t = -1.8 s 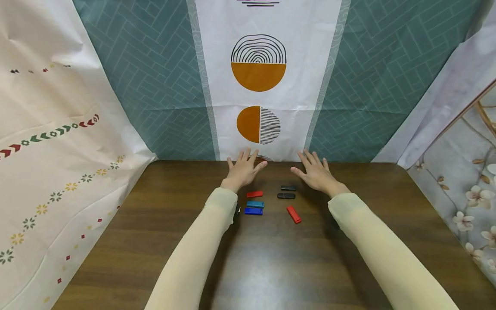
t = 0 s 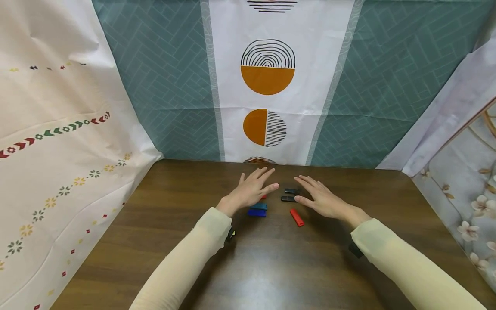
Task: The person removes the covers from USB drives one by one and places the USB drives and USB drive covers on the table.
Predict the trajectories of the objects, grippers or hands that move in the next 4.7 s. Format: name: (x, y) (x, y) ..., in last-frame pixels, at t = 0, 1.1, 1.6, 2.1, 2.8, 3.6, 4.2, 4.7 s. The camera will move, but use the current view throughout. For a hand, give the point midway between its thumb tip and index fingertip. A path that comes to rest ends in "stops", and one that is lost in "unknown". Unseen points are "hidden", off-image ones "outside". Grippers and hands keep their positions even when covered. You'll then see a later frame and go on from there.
right hand: (293, 188) (292, 196) (292, 202) (295, 205) (295, 214) (295, 216) (292, 217) (290, 219)

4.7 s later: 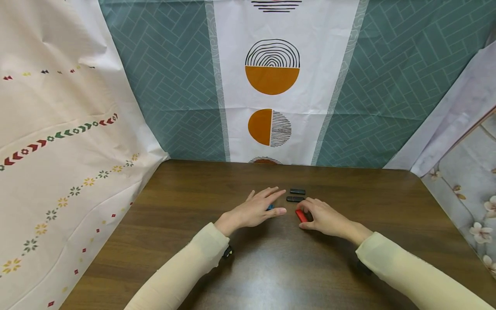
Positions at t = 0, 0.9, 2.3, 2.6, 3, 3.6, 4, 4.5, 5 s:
red USB drive: (303, 219) (303, 218) (302, 203) (298, 199) (293, 196) (287, 192) (286, 190) stops
red USB drive cap: (299, 213) (296, 217) (293, 201) (289, 198) (284, 195) (277, 191) (276, 189) stops
right hand: (296, 219) (301, 219) (300, 206) (295, 202) (290, 199) (283, 195) (282, 192) (282, 191) (282, 188)

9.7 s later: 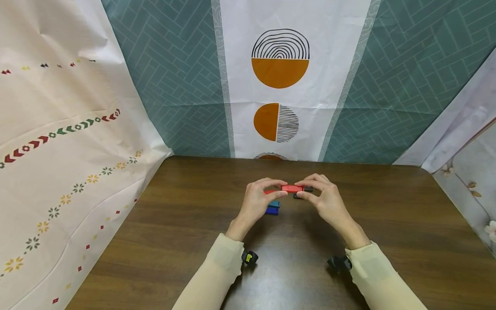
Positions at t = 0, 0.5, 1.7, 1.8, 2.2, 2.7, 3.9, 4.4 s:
red USB drive: (295, 189) (296, 189) (303, 184) (304, 184) (304, 183) (306, 182) (321, 193) (322, 198)
red USB drive cap: (284, 188) (285, 188) (274, 180) (274, 180) (274, 180) (275, 180) (298, 196) (303, 203)
left hand: (286, 190) (286, 191) (275, 181) (275, 181) (275, 181) (275, 181) (298, 198) (304, 205)
right hand: (294, 191) (295, 191) (303, 186) (303, 186) (304, 185) (306, 184) (322, 194) (322, 200)

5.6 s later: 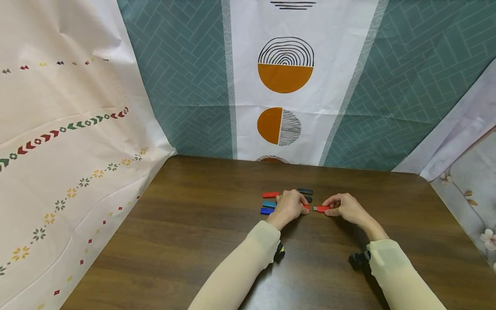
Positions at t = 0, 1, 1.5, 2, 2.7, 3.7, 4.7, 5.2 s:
left hand: (308, 209) (295, 198) (295, 197) (297, 194) (296, 190) (295, 188) (292, 198) (296, 200)
right hand: (322, 211) (318, 201) (315, 190) (307, 189) (305, 192) (304, 191) (299, 201) (301, 200)

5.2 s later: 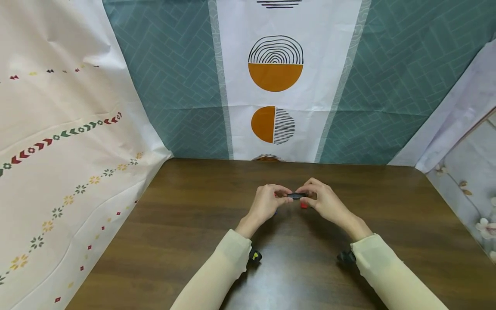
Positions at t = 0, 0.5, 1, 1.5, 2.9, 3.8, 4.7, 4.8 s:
black USB drive: (299, 195) (303, 193) (303, 194) (306, 194) (318, 198) (322, 213) stops
black USB drive cap: (291, 195) (294, 193) (293, 194) (292, 193) (295, 197) (302, 212) stops
left hand: (291, 198) (294, 195) (294, 196) (292, 196) (296, 198) (303, 216) stops
right hand: (296, 198) (300, 195) (300, 196) (304, 196) (317, 200) (321, 214) stops

